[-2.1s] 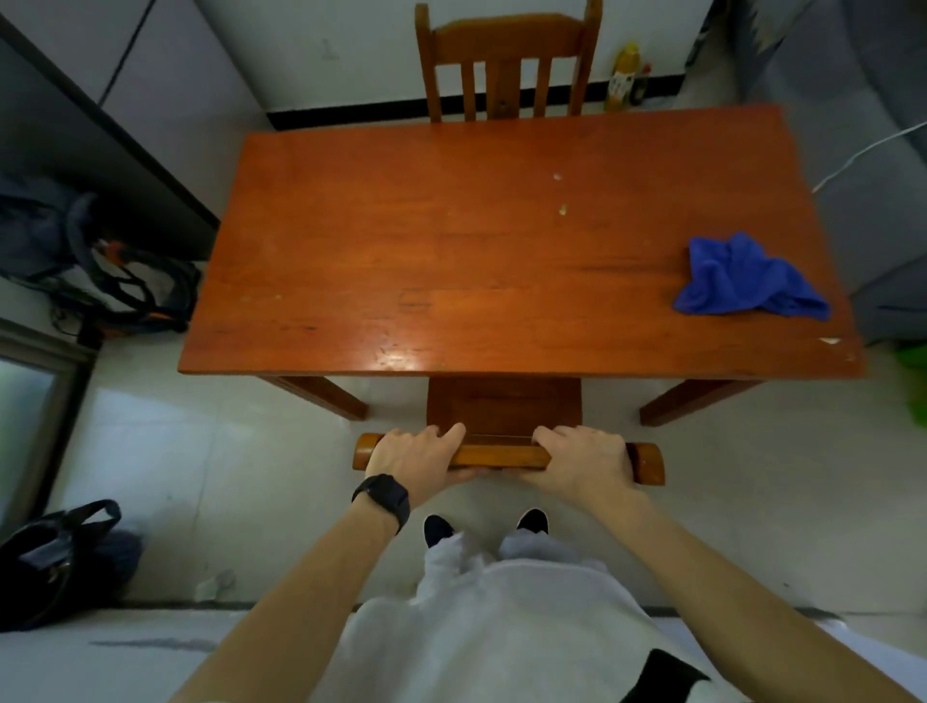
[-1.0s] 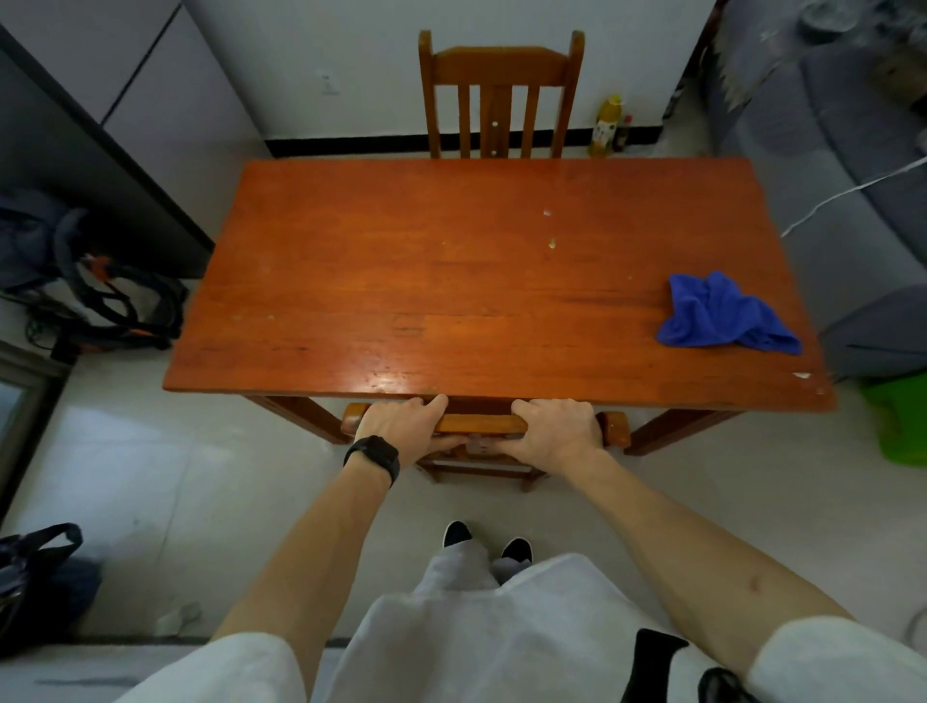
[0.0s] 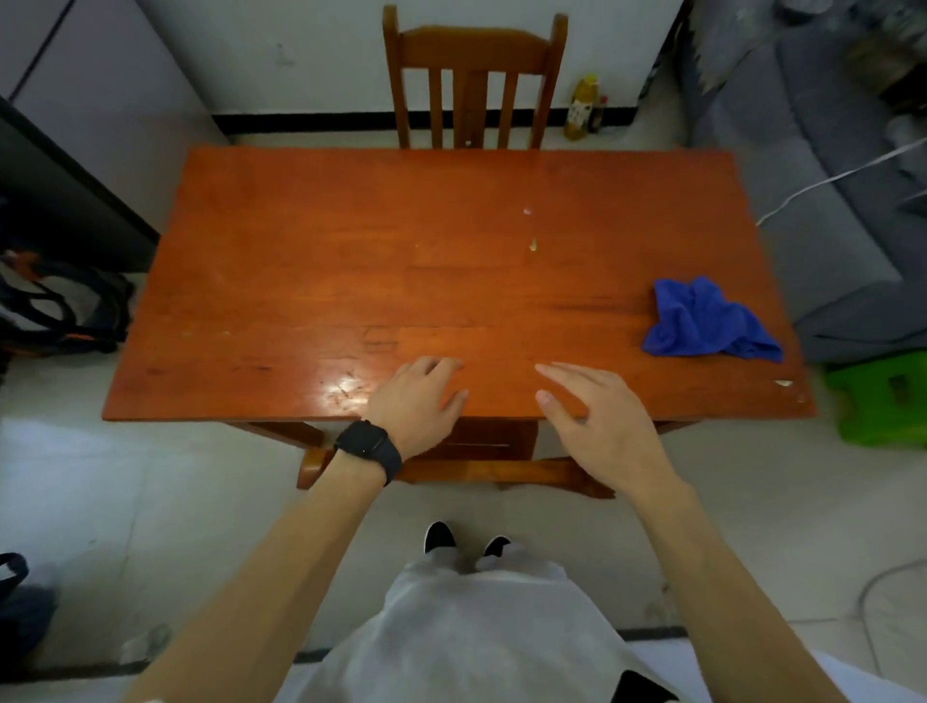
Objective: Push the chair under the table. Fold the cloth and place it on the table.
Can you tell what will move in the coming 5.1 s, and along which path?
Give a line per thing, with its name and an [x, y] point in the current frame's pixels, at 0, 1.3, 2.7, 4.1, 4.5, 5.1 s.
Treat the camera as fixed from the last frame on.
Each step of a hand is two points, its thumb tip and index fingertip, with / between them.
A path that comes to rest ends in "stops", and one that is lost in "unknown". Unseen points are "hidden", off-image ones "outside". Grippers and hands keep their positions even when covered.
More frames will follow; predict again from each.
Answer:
blue cloth: [704, 323] [733, 340] outside [716, 286] [688, 280] [688, 298]
left hand: [466, 386]/[462, 356] [721, 365]/[716, 360] outside [627, 269]/[618, 269] [612, 324]/[609, 314] [658, 386]/[653, 369]
right hand: [544, 394]/[539, 363] [768, 375]/[755, 365] outside [770, 179]/[752, 186] [746, 217]/[746, 225] [763, 264]/[758, 262]

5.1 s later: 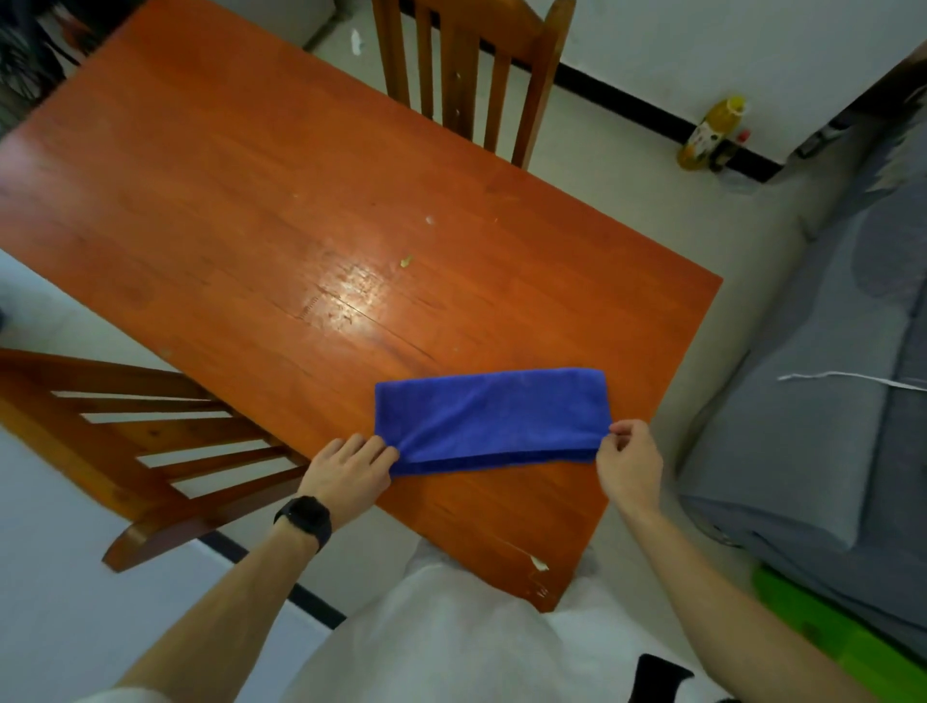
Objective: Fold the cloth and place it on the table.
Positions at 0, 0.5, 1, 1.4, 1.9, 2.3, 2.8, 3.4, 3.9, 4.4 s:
blue cloth: [492, 420] [492, 431] [482, 423] [488, 432] [518, 440] [574, 481] [589, 496] [533, 453] [528, 451] [525, 447]
left hand: [382, 487]/[387, 468] [399, 496]/[392, 477] [437, 410]/[419, 369] [461, 437]/[443, 392] [633, 522]/[590, 470] [637, 599]/[629, 561] [600, 550]/[587, 535] [466, 435]/[462, 433] [459, 429]/[445, 425] [519, 451]/[481, 418]
right hand: [612, 436]/[612, 430] [602, 450]/[604, 443] [528, 413]/[544, 373] [579, 406]/[584, 398] [628, 475]/[632, 477] [681, 523]/[672, 513] [655, 497]/[653, 493] [519, 390]/[524, 397] [513, 385]/[529, 384] [531, 432]/[517, 388]

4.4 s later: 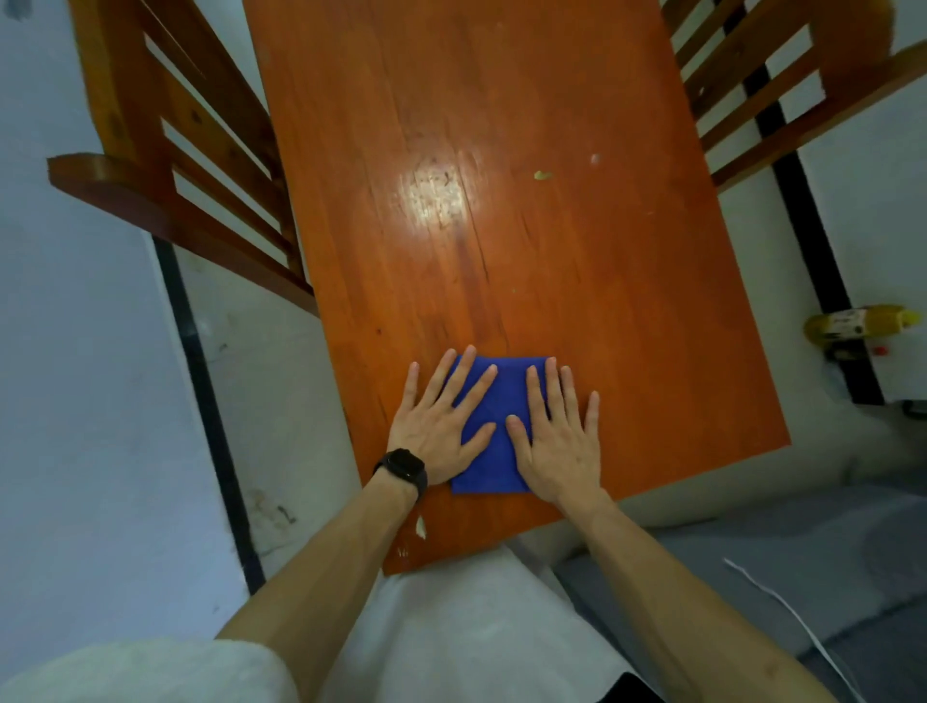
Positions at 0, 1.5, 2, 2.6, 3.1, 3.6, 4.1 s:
blue cloth: [500, 423] [527, 531] [529, 516] [520, 490] [523, 486] [445, 494] [453, 505]
left hand: [492, 421]/[485, 365] [512, 599]/[496, 559] [506, 516]/[494, 512] [489, 461]/[471, 463] [520, 489]/[511, 442] [431, 497]/[420, 449] [443, 511]/[429, 460]
right hand: [515, 416]/[538, 369] [575, 570]/[565, 552] [571, 502]/[569, 497] [554, 455]/[563, 462] [530, 481]/[548, 432] [477, 484]/[487, 438] [490, 495]/[498, 441]

